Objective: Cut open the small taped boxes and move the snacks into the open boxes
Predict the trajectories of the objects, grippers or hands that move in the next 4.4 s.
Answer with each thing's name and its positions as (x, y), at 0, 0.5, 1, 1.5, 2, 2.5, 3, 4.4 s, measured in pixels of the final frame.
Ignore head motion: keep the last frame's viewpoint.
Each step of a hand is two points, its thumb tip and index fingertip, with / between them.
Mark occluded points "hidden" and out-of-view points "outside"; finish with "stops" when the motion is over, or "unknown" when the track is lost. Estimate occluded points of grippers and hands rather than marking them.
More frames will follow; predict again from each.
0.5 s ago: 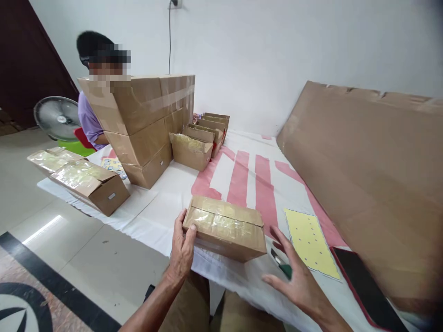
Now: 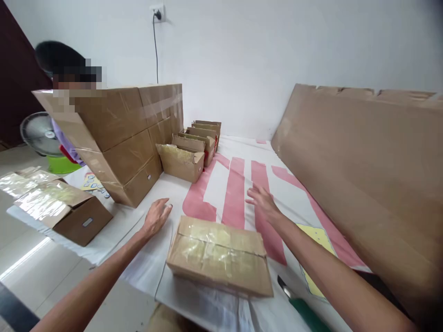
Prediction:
small taped cardboard box: (219, 256) (219, 256) (219, 256) (211, 239) (214, 240) (214, 237) (216, 241) (218, 244)
green utility knife: (303, 309) (303, 309) (303, 309) (309, 311) (215, 231) (223, 236) (297, 292) (302, 311)
left hand: (171, 204)/(171, 201) (179, 209)/(177, 202) (157, 213)/(164, 209) (175, 239)/(170, 219) (182, 211)/(187, 201) (182, 214)/(188, 203) (178, 232)/(181, 220) (184, 247)/(176, 238)

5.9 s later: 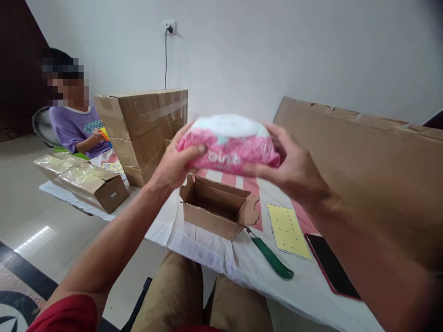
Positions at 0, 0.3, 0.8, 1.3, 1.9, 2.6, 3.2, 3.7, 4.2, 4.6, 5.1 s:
small taped cardboard box: (218, 207) (218, 207) (218, 207) (218, 207) (201, 190) (175, 170) (183, 158) stops
small taped cardboard box: (93, 186) (93, 186) (93, 186) (93, 186) (93, 186) (93, 186) (93, 186) (93, 186) (99, 184) (101, 190) (220, 222)
pink and white soft packet: (228, 145) (207, 102) (176, 171) (178, 169) (173, 166) hidden hidden hidden hidden hidden hidden
left hand: (210, 147)/(201, 123) (184, 111)/(174, 99) (171, 171)/(167, 168) (172, 176)/(165, 166) (179, 198)/(176, 194) (180, 185)/(176, 186) (187, 172)/(183, 173) (179, 193)/(177, 184) (81, 174)/(80, 175) unknown
right hand: (240, 167)/(254, 125) (213, 122)/(225, 86) unknown

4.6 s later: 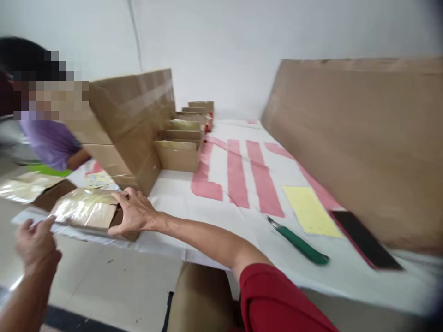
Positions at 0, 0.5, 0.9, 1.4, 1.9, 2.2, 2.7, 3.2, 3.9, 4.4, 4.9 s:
small taped cardboard box: (93, 214) (244, 225) (254, 231) (203, 222) (202, 228) (205, 222) (209, 227) (200, 227) (197, 228) hidden hidden
small blue-edged white sticker: hidden hidden hidden hidden (251, 240) (251, 240) (251, 235) (252, 231) (250, 231) (320, 203) (305, 201)
right hand: (111, 235)/(114, 195) (280, 241)/(272, 199) (293, 239)/(287, 208) (255, 264)/(262, 224) (257, 274)/(260, 258) (251, 263)/(256, 237) (259, 250)/(252, 234) (253, 235)/(244, 225) (250, 232)/(250, 233) (323, 205)/(317, 207) (310, 196)/(307, 190)

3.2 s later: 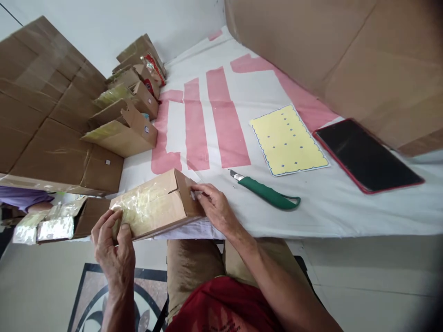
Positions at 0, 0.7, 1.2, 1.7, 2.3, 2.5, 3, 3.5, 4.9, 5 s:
small taped cardboard box: (156, 205) (154, 206) hidden hidden (173, 195) (187, 188) (185, 189) (186, 190) (178, 195) (179, 198)
green utility knife: (267, 192) (267, 192) (267, 192) (267, 192) (267, 192) (267, 192) (256, 174) (156, 182) (280, 205) (280, 205)
small blue-edged white sticker: (193, 194) (194, 193) (281, 119) (277, 122) (271, 120) stops
right hand: (200, 196)/(189, 189) (196, 194)/(194, 196) (287, 120)/(281, 126) (281, 112)/(281, 103) (185, 215)/(189, 184) (209, 209)/(214, 179) (263, 182)/(258, 173) (157, 185)/(167, 183) (206, 195)/(192, 195) (178, 198)/(171, 203)

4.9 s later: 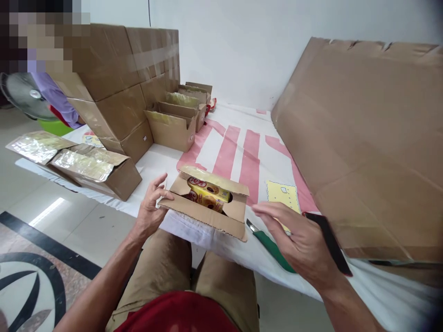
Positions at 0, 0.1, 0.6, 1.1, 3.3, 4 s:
small taped cardboard box: (206, 201) (206, 204) (215, 202) (212, 205) (226, 199) (198, 181)
yellow snack box: (208, 194) (208, 194) (203, 189) (232, 155) (169, 140) (165, 140)
left hand: (173, 201)/(172, 200) (168, 205)/(172, 201) (184, 194)/(179, 194) (182, 193)/(179, 174) (176, 145)/(165, 136) (174, 187)/(168, 183)
right hand: (261, 215)/(249, 210) (235, 206)/(222, 206) (211, 197)/(214, 188) (247, 167)/(253, 157) (177, 138)/(183, 137) (218, 207)/(234, 170)

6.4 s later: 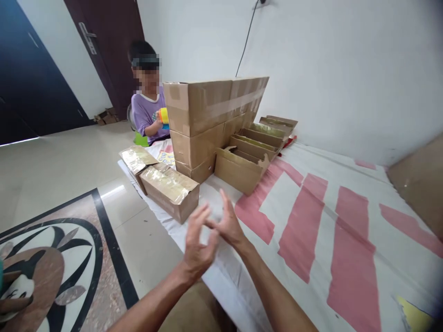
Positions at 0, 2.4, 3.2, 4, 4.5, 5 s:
small taped cardboard box: (170, 190) (287, 294) (296, 320) (293, 319) (291, 312) (290, 312)
small taped cardboard box: (137, 163) (162, 173) (165, 182) stops
green utility knife: hidden hidden outside (303, 308) outside outside
left hand: (217, 227)/(214, 208) (181, 161)/(167, 157) (254, 287)/(259, 272) (244, 281)/(257, 260) (251, 283)/(255, 263) (246, 293)/(252, 275)
right hand: (204, 218)/(220, 188) outside/(355, 299) outside (313, 323)/outside outside outside

